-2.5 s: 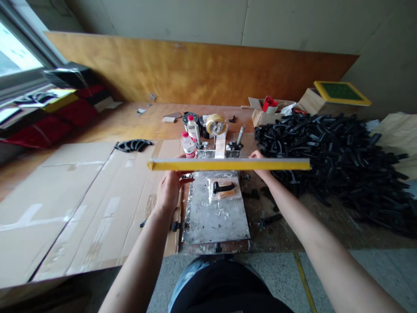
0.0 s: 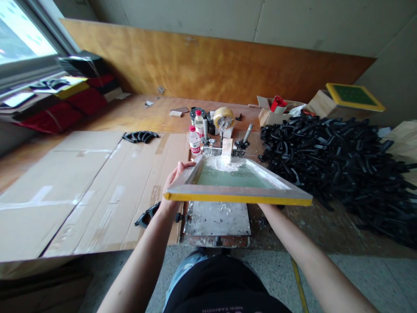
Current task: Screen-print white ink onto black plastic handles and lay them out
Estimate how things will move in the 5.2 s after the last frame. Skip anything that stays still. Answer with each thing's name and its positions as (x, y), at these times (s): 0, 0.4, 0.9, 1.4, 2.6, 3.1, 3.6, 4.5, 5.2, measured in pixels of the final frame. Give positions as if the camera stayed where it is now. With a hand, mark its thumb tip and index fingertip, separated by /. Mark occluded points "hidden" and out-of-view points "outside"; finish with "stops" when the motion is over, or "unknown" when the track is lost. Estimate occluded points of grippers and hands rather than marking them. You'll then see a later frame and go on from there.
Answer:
screen-printing frame with green mesh: (231, 180) (223, 200) (223, 200) hidden (228, 160) (228, 160) (225, 196) (223, 200) (232, 169)
small wooden squeegee: (227, 150) (226, 160) (225, 176) (227, 152) (231, 145) (231, 145) (231, 145) (223, 179) (223, 144)
black plastic handle: hidden hidden hidden hidden (270, 181) (228, 183) hidden hidden (229, 183)
left hand: (180, 165)/(194, 167) (198, 199)/(193, 190) (197, 199)/(194, 193) unknown

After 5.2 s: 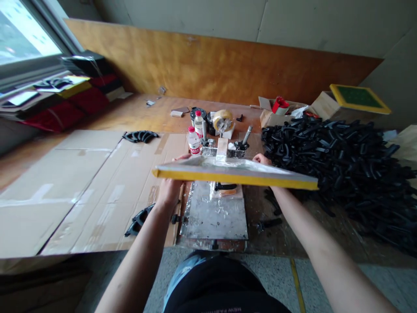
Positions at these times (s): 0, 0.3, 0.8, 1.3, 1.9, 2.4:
screen-printing frame with green mesh: (229, 171) (216, 155) stops
bunch of black plastic handles: (148, 215) (148, 215) (129, 224) (107, 212) (101, 203) (104, 200)
black plastic handle: (132, 231) (132, 231) (132, 231) (132, 231) (123, 209) (128, 204)
black plastic handle: (225, 186) (225, 185) (126, 251) (97, 232) (85, 217) (92, 208)
left hand: (178, 161)/(190, 160) (195, 180)/(200, 179) (138, 240)/(152, 246) (118, 229)/(125, 238) (121, 213)/(124, 212) (123, 212)/(126, 205)
right hand: (251, 160)/(250, 159) (229, 190)/(227, 187) (164, 231)/(162, 224) (144, 222)/(146, 212) (138, 216)/(144, 207) (137, 217)/(141, 208)

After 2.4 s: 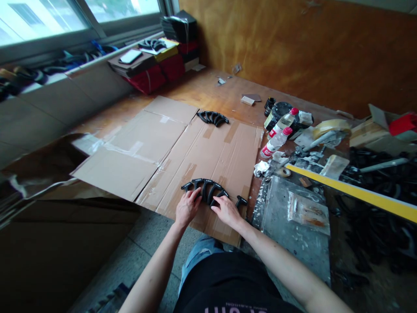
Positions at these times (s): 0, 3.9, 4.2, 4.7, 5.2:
screen-printing frame with green mesh: (349, 190) (378, 267) (326, 244) (324, 242) (350, 258)
small wooden squeegee: (334, 167) (334, 167) (330, 187) (357, 232) (385, 213)
bunch of black plastic handles: (208, 191) (236, 140) stops
black plastic handle: (197, 185) (230, 139) stops
black plastic handle: (188, 189) (227, 140) stops
left hand: (200, 197)/(200, 189) (322, 212)/(306, 209) (290, 221)/(274, 202) (287, 220)/(274, 205) (304, 225)/(283, 206)

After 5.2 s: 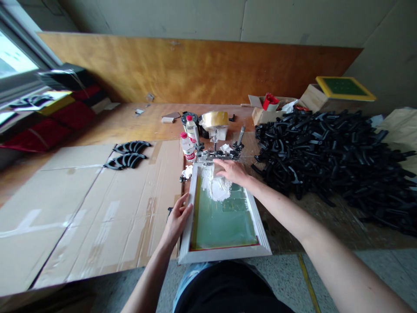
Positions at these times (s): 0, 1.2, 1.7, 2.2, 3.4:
screen-printing frame with green mesh: (223, 210) (222, 169) (222, 169) (222, 210) (222, 210)
small wooden squeegee: (218, 169) (222, 156) (222, 156) (222, 156) (219, 159)
right hand: (220, 174)/(215, 164) (271, 195)/(266, 188) (223, 192)/(228, 182) (245, 170)/(245, 162) (222, 161)/(219, 146)

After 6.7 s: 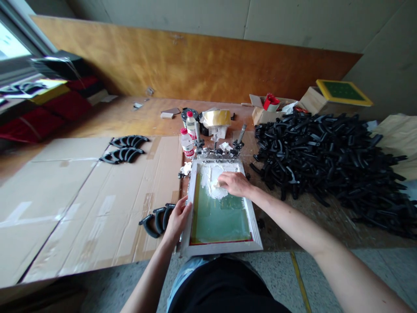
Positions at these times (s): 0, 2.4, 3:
small wooden squeegee: (222, 182) (220, 154) (220, 185)
left hand: (191, 204)/(189, 197) (178, 185)/(188, 185) (192, 204)/(190, 198)

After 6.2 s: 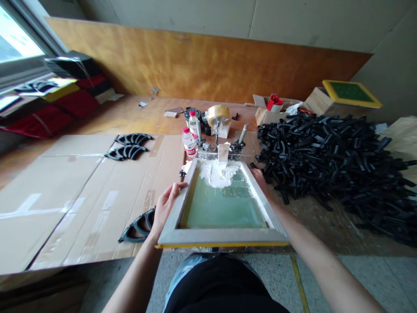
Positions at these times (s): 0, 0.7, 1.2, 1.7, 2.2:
screen-printing frame with green mesh: (221, 199) (218, 204) (219, 205) (229, 161) (229, 161)
small wooden squeegee: (223, 154) (221, 184) (222, 157) (224, 144) (224, 144)
black plastic handle: hidden hidden hidden (223, 186) (203, 211)
left hand: (179, 186)/(186, 186) (190, 203)/(188, 197) (183, 198)/(185, 192) (173, 165)/(182, 160) (210, 213)/(212, 214)
right hand: (248, 173)/(245, 174) (222, 190)/(221, 192) (221, 162)/(219, 149) (230, 189)/(228, 181) (213, 223)/(212, 220)

